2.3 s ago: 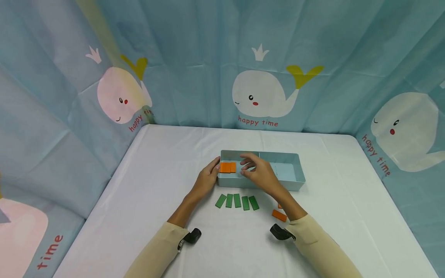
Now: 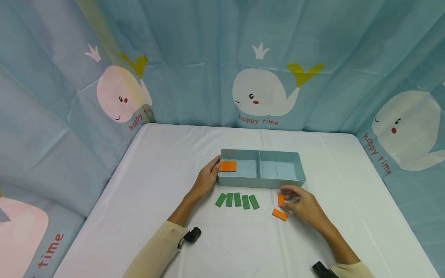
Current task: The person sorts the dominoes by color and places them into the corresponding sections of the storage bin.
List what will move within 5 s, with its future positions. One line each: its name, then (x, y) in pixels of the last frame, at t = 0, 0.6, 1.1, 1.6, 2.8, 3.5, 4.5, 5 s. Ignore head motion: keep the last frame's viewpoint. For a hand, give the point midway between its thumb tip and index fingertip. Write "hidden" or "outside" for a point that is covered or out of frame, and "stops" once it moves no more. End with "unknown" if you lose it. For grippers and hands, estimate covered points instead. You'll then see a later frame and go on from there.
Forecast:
orange domino: (281, 200) (281, 200) (278, 200) (271, 194) (256, 176) (247, 168) (241, 162) (238, 162)
right hand: (278, 199) (278, 201) (275, 200) (268, 195) (253, 176) (243, 168) (236, 161) (233, 160)

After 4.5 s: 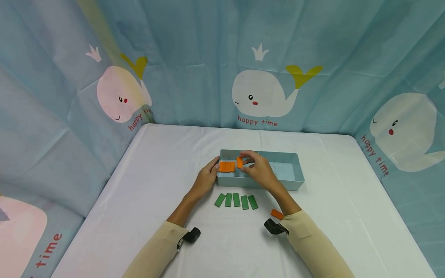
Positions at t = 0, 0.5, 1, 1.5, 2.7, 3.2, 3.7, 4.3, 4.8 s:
right hand: (236, 161) (232, 161) (232, 161) (233, 163) (234, 168) (243, 173) (250, 181) (258, 191) (266, 198)

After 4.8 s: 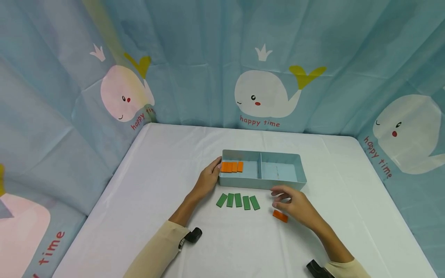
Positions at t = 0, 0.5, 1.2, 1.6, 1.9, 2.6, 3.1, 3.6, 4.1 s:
orange domino: (280, 216) (280, 216) (278, 216) (278, 216) (276, 215) (272, 206) (267, 198) (262, 192) (256, 183)
right hand: (268, 199) (275, 205) (274, 216) (273, 217) (272, 216) (269, 207) (264, 200) (258, 194) (252, 186)

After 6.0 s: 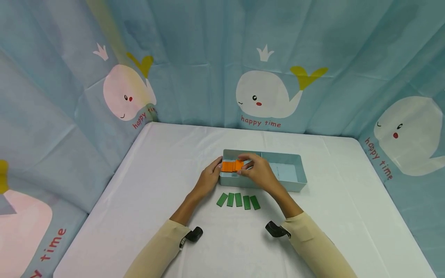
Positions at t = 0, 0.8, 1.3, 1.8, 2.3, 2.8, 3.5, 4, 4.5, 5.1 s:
orange domino: (238, 165) (230, 169) (225, 170) stops
right hand: (233, 165) (225, 169) (220, 170) (222, 169) (227, 166) (231, 168) (240, 177) (244, 188) (246, 198) (249, 202)

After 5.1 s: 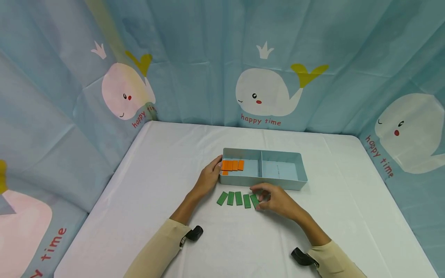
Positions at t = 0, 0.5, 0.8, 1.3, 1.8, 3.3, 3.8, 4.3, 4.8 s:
green domino: (255, 201) (255, 201) (255, 201) (254, 201) (257, 195) (273, 170) (273, 166) (270, 166) (267, 165)
right hand: (249, 201) (251, 203) (250, 203) (249, 203) (253, 198) (271, 171) (271, 167) (267, 166) (264, 166)

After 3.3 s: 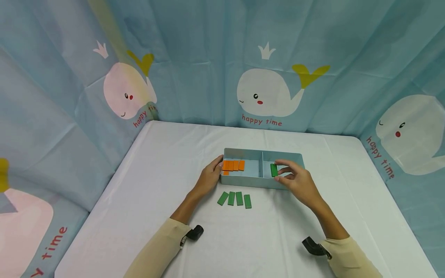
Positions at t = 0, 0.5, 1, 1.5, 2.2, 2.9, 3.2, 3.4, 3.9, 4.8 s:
green domino: (274, 170) (274, 167) (271, 166) (268, 165) (266, 166) stops
right hand: (272, 171) (272, 167) (268, 166) (265, 166) (263, 165) (264, 164) (265, 163) (266, 161) (265, 163) (256, 179)

